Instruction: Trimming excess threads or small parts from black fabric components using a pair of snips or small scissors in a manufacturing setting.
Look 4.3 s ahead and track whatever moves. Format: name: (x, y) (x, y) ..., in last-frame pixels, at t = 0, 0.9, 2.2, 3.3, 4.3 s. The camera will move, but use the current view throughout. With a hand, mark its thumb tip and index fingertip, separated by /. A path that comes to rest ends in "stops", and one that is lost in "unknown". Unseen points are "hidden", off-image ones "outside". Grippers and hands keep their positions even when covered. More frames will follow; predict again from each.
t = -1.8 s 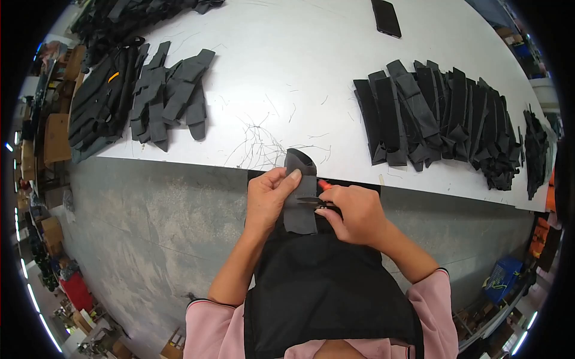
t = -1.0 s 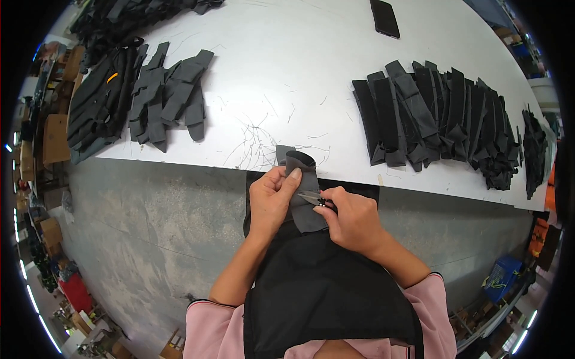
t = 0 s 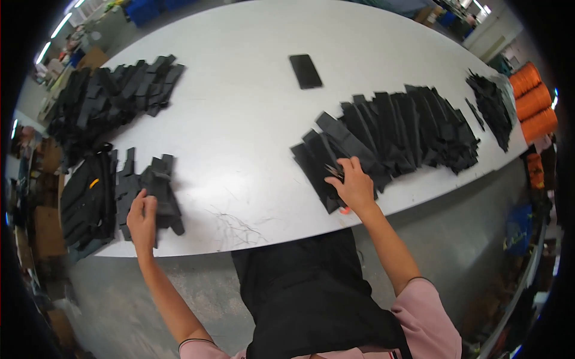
black thread snips with orange cord: (338, 173) (321, 192) (313, 204) (307, 234) (316, 245)
dark gray fabric strap with loops: (324, 160) (291, 188) (291, 218) (286, 251) (291, 259)
left hand: (153, 200)/(151, 203) (291, 203)/(279, 182) (279, 218)/(285, 221) (275, 226)/(287, 237) (282, 233)/(293, 245)
right hand: (333, 179)/(341, 165) (303, 198)/(309, 190) (301, 215)/(300, 209) (313, 237)/(303, 228) (322, 250)/(317, 238)

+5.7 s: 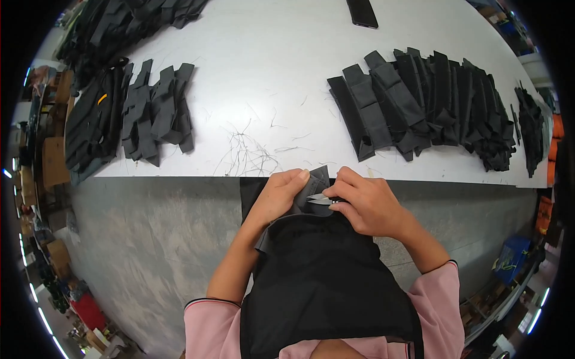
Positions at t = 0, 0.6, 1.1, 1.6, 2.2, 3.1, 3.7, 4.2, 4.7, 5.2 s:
black thread snips with orange cord: (329, 201) (330, 206) (328, 209) (330, 200) (330, 182) (324, 190) (309, 194) (301, 211) (309, 212) (300, 186)
dark gray fabric strap with loops: (304, 205) (302, 215) (302, 218) (306, 208) (300, 167) (284, 158) (284, 152) (277, 161) (277, 158) (273, 155)
left hand: (305, 171)/(314, 186) (315, 179)/(323, 194) (318, 185)/(325, 201) (310, 178)/(318, 192) (303, 197)/(298, 176) (293, 184)/(278, 169) (273, 156)/(293, 153) (258, 153)/(292, 147) (257, 157)/(288, 147) (260, 160)/(288, 151)
right hand: (336, 207)/(336, 197) (338, 211)/(339, 201) (335, 214)/(334, 204) (336, 213)/(329, 199) (323, 191)/(320, 176) (321, 195)/(323, 182) (305, 200)/(308, 186) (304, 214)/(303, 202) (306, 215)/(307, 202) (301, 192)/(303, 179)

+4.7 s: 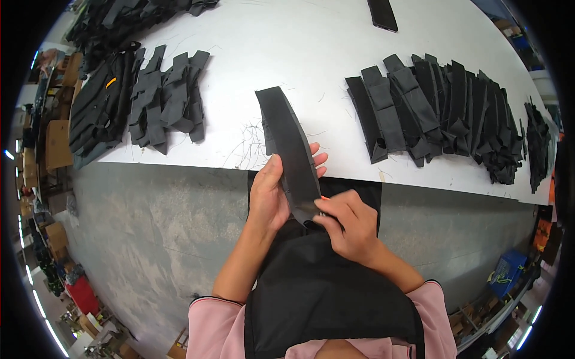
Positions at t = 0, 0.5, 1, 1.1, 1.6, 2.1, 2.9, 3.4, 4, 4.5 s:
black thread snips with orange cord: (323, 212) (315, 185) (335, 189) (338, 185) (334, 185) (329, 188) (295, 203) (306, 202) (308, 202) (320, 203)
dark gray fabric strap with loops: (292, 154) (289, 151) (293, 153) (293, 154) (298, 157) (283, 167) (287, 169) (288, 167) (292, 168) (299, 183)
left hand: (272, 151)/(303, 143) (275, 155)/(304, 148) (275, 157)/(296, 152) (276, 155)/(297, 151) (281, 156)/(301, 152) (282, 161)/(294, 170) (292, 167)/(296, 187) (293, 166)/(294, 186) (294, 172)/(293, 187) (295, 168)/(310, 155)
right hand: (318, 215)/(321, 202) (315, 191)/(318, 177) (333, 192)/(339, 181) (338, 188)/(344, 176) (335, 189)/(339, 178) (324, 192)/(327, 179) (296, 207)/(297, 196) (304, 209)/(303, 198) (302, 208)/(305, 198) (303, 207)/(301, 193)

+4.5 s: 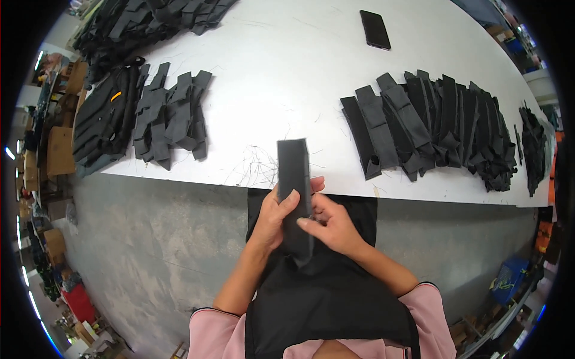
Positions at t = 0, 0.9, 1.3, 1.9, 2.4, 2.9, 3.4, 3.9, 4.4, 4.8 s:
black thread snips with orange cord: (315, 218) (333, 195) (333, 197) (340, 196) (320, 193) (338, 173) (334, 177) (333, 173) (334, 171) (346, 175)
dark gray fabric strap with loops: (296, 199) (299, 207) (298, 210) (299, 210) (301, 213) (306, 212) (300, 215) (301, 216) (301, 185) (300, 180)
left hand: (292, 186)/(305, 173) (302, 189)/(311, 199) (303, 194)/(308, 202) (308, 196)/(309, 196) (315, 205)/(316, 197) (319, 208)/(318, 190) (291, 177)/(310, 166) (299, 182)/(313, 170) (313, 189)/(314, 170) (313, 190)/(312, 172)
right hand: (300, 222)/(298, 209) (334, 199)/(335, 186) (332, 200)/(335, 187) (336, 199)/(340, 188) (323, 197)/(321, 186) (324, 176)/(326, 162) (334, 183)/(336, 168) (332, 175)/(332, 169) (337, 177)/(334, 172) (341, 178)/(346, 171)

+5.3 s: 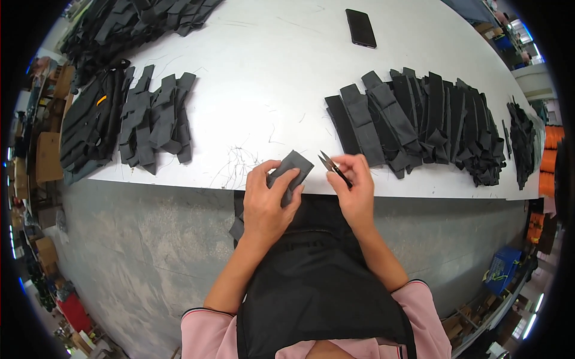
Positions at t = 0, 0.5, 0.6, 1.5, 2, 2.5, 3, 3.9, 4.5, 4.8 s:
black thread snips with orange cord: (334, 168) (315, 155) (323, 178) (307, 189) (309, 191) (316, 195) (308, 199) (308, 209) (310, 208) (304, 205)
dark gray fabric strap with loops: (286, 180) (294, 197) (286, 197) (291, 192) (295, 192) (296, 199) (301, 197) (299, 202) (281, 192) (280, 189)
left hand: (296, 189)/(294, 172) (297, 188)/(303, 187) (293, 189)/(297, 186) (297, 191)/(298, 185) (299, 196)/(302, 188) (301, 203)/(302, 194) (302, 208)/(299, 207) (300, 216)/(298, 217) (279, 194)/(287, 187) (277, 194)/(285, 187)
right hand: (330, 170)/(335, 162) (305, 159)/(310, 154) (316, 181)/(323, 168) (308, 191)/(309, 182) (310, 193)/(310, 184) (303, 204)/(308, 193) (300, 203)/(297, 192) (310, 213)/(310, 205) (310, 214)/(312, 201) (307, 209)/(305, 199)

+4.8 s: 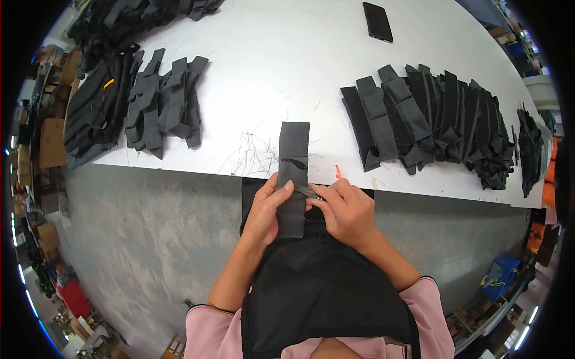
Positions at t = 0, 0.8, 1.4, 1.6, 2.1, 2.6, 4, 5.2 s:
black thread snips with orange cord: (317, 195) (331, 161) (323, 164) (313, 162) (319, 150) (313, 202) (305, 185) (306, 192)
dark gray fabric strap with loops: (293, 178) (297, 173) (302, 173) (304, 170) (298, 171) (268, 141) (276, 145) (279, 155)
left hand: (291, 183)/(298, 176) (297, 179)/(303, 168) (301, 181)/(301, 162) (300, 183)/(296, 160) (293, 168)/(301, 159) (255, 132)/(269, 129) (274, 140)/(280, 133) (278, 145)/(278, 132)
right hand: (320, 200)/(319, 189) (332, 166)/(337, 155) (319, 170)/(325, 157) (314, 169)/(318, 155) (317, 154)/(320, 147) (312, 206)/(314, 195) (299, 194)/(296, 183) (316, 201)/(310, 189)

